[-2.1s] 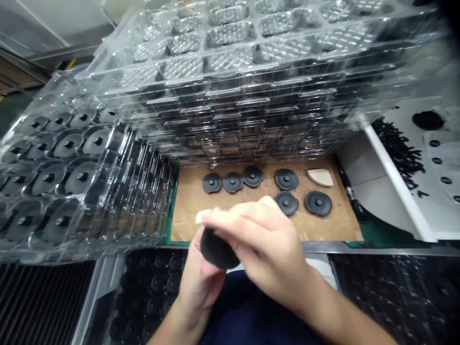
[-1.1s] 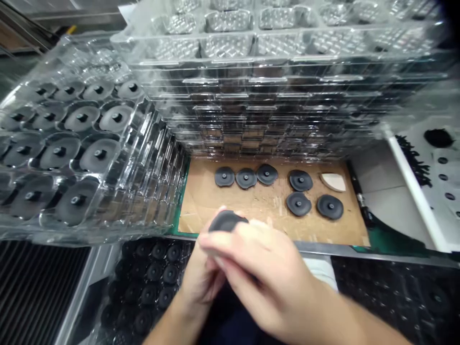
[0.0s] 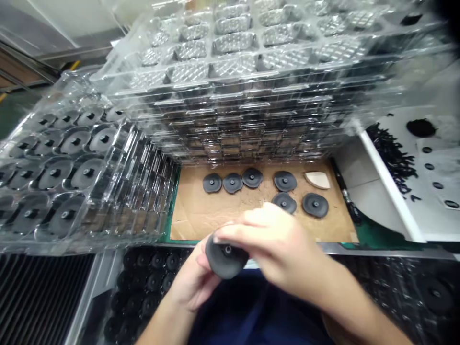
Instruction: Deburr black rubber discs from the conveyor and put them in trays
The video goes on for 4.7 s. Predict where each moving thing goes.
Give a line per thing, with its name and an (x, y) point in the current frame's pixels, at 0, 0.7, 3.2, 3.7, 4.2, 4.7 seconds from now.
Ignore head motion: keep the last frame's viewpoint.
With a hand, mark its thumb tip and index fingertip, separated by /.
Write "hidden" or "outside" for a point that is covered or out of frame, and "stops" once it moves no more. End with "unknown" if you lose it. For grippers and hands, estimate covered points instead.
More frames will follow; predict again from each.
black rubber disc: (227, 253) (233, 243) (191, 247) (239, 246) (237, 241) (224, 249)
white wedge-shaped pad: (261, 225) (281, 236) (236, 210) stops
left hand: (213, 259)/(235, 233) (227, 258)/(238, 219) (165, 248)/(201, 214) (248, 270)/(207, 208) (247, 263)/(209, 208) (235, 269)/(200, 209)
right hand: (240, 241)/(216, 246) (280, 228)/(270, 221) unknown

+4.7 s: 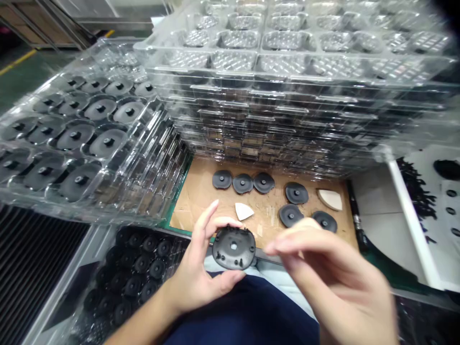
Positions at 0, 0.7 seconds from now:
black rubber disc: (234, 248) (229, 272)
left hand: (241, 271)/(216, 203) (238, 309)/(233, 215)
right hand: (277, 256)/(267, 250) (236, 286)/(245, 290)

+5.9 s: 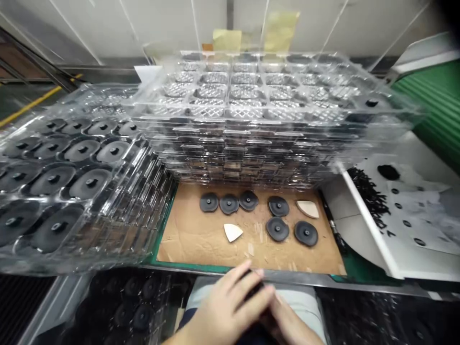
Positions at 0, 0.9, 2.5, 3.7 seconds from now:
black rubber disc: hidden (208, 239) (249, 270) (215, 254)
white wedge-shaped pad: (232, 232) (211, 257) (245, 227) (208, 231)
left hand: (251, 313)/(266, 287) (212, 241)/(214, 223) (241, 269)/(244, 239) (219, 252)/(220, 234)
right hand: (254, 293)/(234, 278) (207, 244)/(195, 240) (257, 233)/(240, 227) (210, 237)/(199, 235)

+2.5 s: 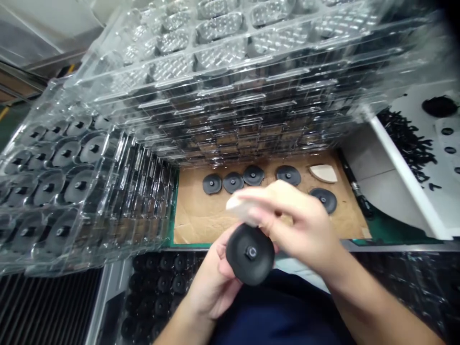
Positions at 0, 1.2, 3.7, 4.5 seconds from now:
black rubber disc: (250, 254) (218, 237) (215, 236) hidden
white wedge-shaped pad: (241, 209) (206, 217) (239, 208) (195, 239)
left hand: (238, 257)/(246, 220) (220, 236)/(222, 217) (214, 252)/(209, 216) unknown
right hand: (253, 215)/(233, 211) (206, 224)/(194, 223) (239, 215)/(227, 216) (211, 251)/(194, 246)

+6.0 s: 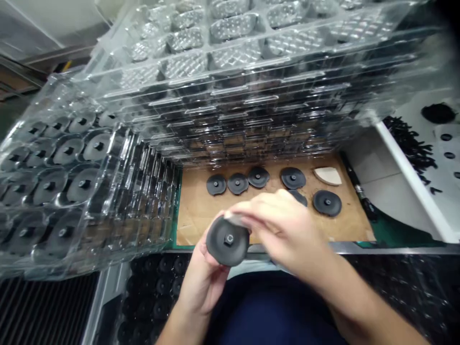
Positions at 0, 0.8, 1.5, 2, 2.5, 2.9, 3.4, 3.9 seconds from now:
black rubber disc: hidden (205, 252) (212, 233) (227, 250) (231, 272) (206, 255) (210, 261) (219, 306)
white wedge-shaped pad: (238, 219) (197, 221) (197, 256) (251, 255) (205, 251) (248, 220) stops
right hand: (245, 220)/(227, 221) (209, 232)/(194, 225) (213, 258)/(193, 251) (250, 250)/(235, 252) (229, 249)/(205, 258) (252, 216)/(243, 212) (243, 233)/(236, 231) (223, 319)/(219, 302)

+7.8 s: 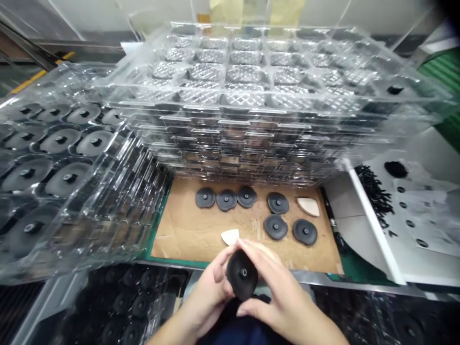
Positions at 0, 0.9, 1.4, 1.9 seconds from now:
black rubber disc: (242, 274) (174, 251) (206, 266) hidden
white wedge-shaped pad: (231, 237) (170, 275) (215, 245) (218, 237)
left hand: (232, 286)/(241, 243) (181, 255)/(188, 228) (186, 294)/(213, 238) unknown
right hand: (237, 302)/(238, 240) (169, 264)/(153, 266) (222, 265)/(205, 262) (234, 251)/(214, 247)

